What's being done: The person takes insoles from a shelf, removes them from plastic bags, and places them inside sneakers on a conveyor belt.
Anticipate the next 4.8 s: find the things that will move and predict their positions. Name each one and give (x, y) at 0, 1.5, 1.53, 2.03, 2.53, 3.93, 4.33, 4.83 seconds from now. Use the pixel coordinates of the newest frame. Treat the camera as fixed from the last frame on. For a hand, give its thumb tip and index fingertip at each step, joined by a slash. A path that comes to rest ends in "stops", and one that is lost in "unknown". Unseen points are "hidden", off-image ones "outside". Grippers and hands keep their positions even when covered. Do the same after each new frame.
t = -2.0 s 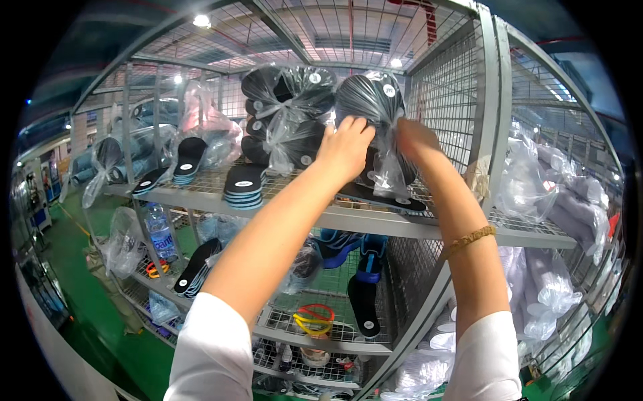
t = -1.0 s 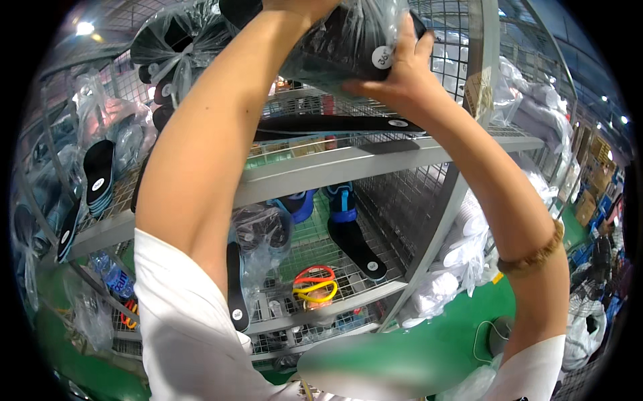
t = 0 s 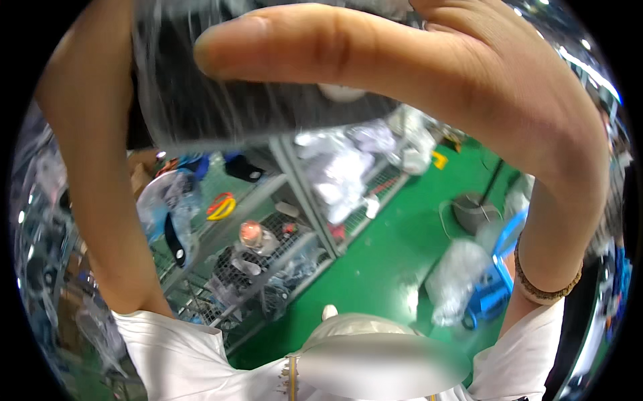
clear plastic bag: (251, 95) (476, 325) (474, 324) (462, 324) (446, 336) (453, 336) stops
stack of black and blue insoles: (231, 90) hidden hidden (470, 316) (470, 316) (455, 326) (447, 323) (453, 320)
stack of black and blue insoles: (311, 95) (472, 330) (472, 330) (472, 330) (472, 336) (473, 338) (467, 337) (467, 334)
right hand: (365, 58)/outside (508, 345)/(504, 345) (511, 345)/(508, 345) (446, 326)/(434, 329) (456, 326)/(447, 342) (456, 350)/(455, 346) (456, 345)/(452, 343) (456, 345)/(452, 338)

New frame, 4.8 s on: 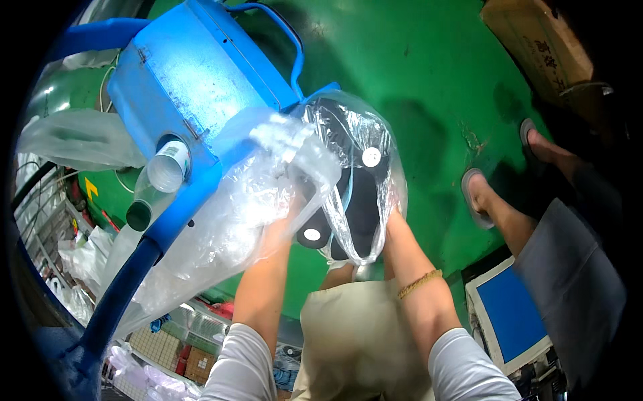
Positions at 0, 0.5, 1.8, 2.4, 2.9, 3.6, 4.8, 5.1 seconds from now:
clear plastic bag: (350, 165) (347, 169) hidden hidden hidden hidden hidden (359, 203)
stack of black and blue insoles: (320, 185) (322, 238) hidden hidden hidden hidden hidden hidden
stack of black and blue insoles: (364, 185) (385, 247) hidden hidden hidden hidden hidden hidden
left hand: (297, 167)/(294, 159) (296, 224)/(302, 213) unknown
right hand: (388, 163)/(366, 165) (402, 206)/(375, 203) unknown

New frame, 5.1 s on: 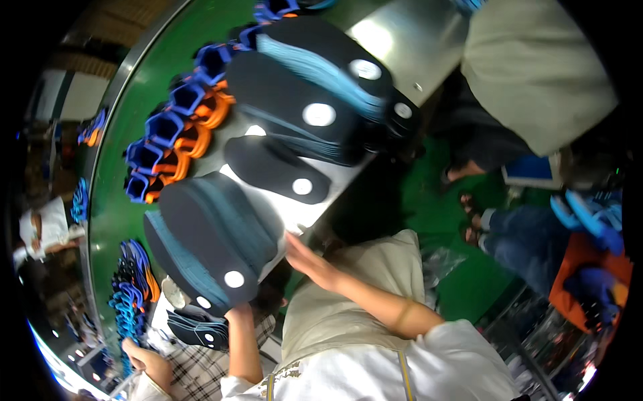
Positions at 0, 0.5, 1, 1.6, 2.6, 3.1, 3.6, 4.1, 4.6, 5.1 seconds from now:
stack of black and blue insoles: (181, 259) (190, 276) stops
stack of black and blue insoles: (219, 239) (197, 227) stops
black insole with blue underside: hidden (321, 192) (321, 192) (313, 194) (338, 198) (343, 196) (347, 198) (340, 196) (336, 184) (399, 181)
black insole with blue underside: hidden hidden (410, 154) (410, 154) (410, 154) (410, 154) (410, 154) (410, 154) (405, 153) (430, 205)
left hand: (219, 282)/(227, 273) (317, 232)/(315, 230) (307, 203)/(304, 198) (310, 207)/(299, 198) (332, 208)/(329, 203) (337, 207)/(335, 204) (341, 206)/(336, 202) (336, 207)/(330, 204) (321, 202)/(314, 202) (397, 194)/(389, 190)
right hand: (295, 256)/(292, 232) (402, 252)/(400, 251) (390, 172)/(394, 169) (383, 181)/(390, 177) (376, 184)/(380, 175) (369, 211)/(372, 209) (390, 184)/(389, 171) (380, 179)/(384, 179) (382, 163)/(387, 164) (403, 214)/(407, 202)

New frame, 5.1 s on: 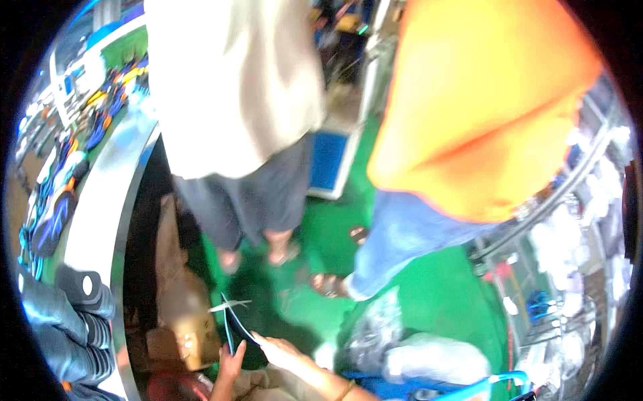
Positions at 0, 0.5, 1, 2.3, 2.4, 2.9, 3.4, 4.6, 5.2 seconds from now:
black insole with blue underside: (228, 333) (245, 398) outside outside hidden hidden hidden hidden hidden
left hand: (238, 344)/(234, 347) outside outside unknown
right hand: (264, 352)/(254, 340) outside outside outside outside unknown

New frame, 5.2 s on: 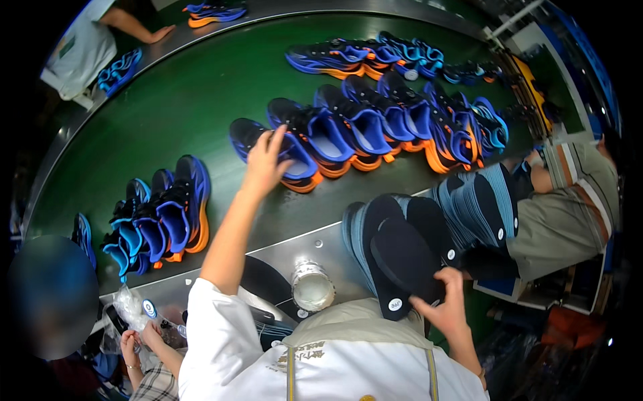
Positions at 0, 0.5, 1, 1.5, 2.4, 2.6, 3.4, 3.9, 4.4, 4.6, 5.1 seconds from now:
black insole with blue underside: (432, 236) (432, 236) (432, 236) hidden hidden hidden hidden hidden (458, 216) (467, 208) (343, 174)
black insole with blue underside: (405, 259) (410, 259) (413, 257) (308, 168) (283, 178) (288, 175) (289, 181) (260, 164) stops
black, blue and orange sneaker: (276, 155) (273, 167) (271, 167) (283, 174) (273, 172) (273, 173) (273, 172) (277, 172) (255, 157) stops
black, blue and orange sneaker: (311, 137) (311, 137) (311, 137) (311, 137) (311, 137) (311, 137) (311, 137) (311, 137) (311, 137) (311, 137) (316, 157)
left hand: (290, 156)/(279, 123) (255, 143)/(246, 143) (242, 139)/(246, 143) (264, 151)/(257, 153) (265, 153)/(265, 166) (266, 154)/(266, 166) (270, 160)/(254, 148) (272, 176)/(265, 170) (214, 131)/(209, 135) (267, 128)/(256, 114) (301, 135)/(293, 146)
right hand: (418, 298)/(439, 273) (438, 264)/(453, 242) (423, 299)/(438, 277) (355, 196)/(359, 192) (302, 188)/(303, 188) (299, 187)/(300, 183) (313, 211)/(327, 202) (343, 224)/(327, 212) (460, 248)/(467, 223) (475, 236)/(482, 219) (336, 172)/(340, 172)

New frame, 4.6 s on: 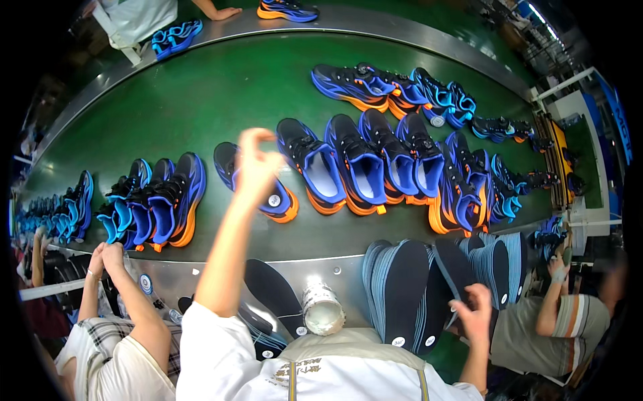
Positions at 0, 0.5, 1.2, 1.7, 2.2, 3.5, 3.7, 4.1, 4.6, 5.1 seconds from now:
black insole with blue underside: (455, 273) (338, 212) (319, 198) (312, 203) (315, 203) (294, 190) stops
black insole with blue underside: hidden hidden hidden hidden hidden (440, 279) (436, 280) (441, 289) (397, 196) (372, 201)
black, blue and orange sneaker: (312, 165) (316, 187) (309, 188) (305, 188) (306, 188) (291, 179) stops
black, blue and orange sneaker: (356, 163) (356, 163) (356, 163) (356, 163) (356, 163) (356, 163) (356, 163) (356, 163) (355, 189) (349, 192)
left hand: (270, 152)/(261, 135) (304, 163)/(295, 173) (304, 177)/(296, 185) (299, 178)/(292, 182) (301, 174)/(294, 173) (260, 143)/(255, 137) (356, 161)/(349, 131) (369, 169)/(359, 132) (357, 159)/(345, 163) (352, 161)/(345, 174)
right hand: (455, 302)/(467, 287) (330, 210)/(334, 209) (331, 226)/(333, 220) (322, 211)/(326, 209) (326, 215)/(329, 211) (413, 298)/(432, 277) (418, 328)/(442, 315) (448, 341)/(462, 322) (423, 232)/(426, 221) (392, 227)/(393, 223)

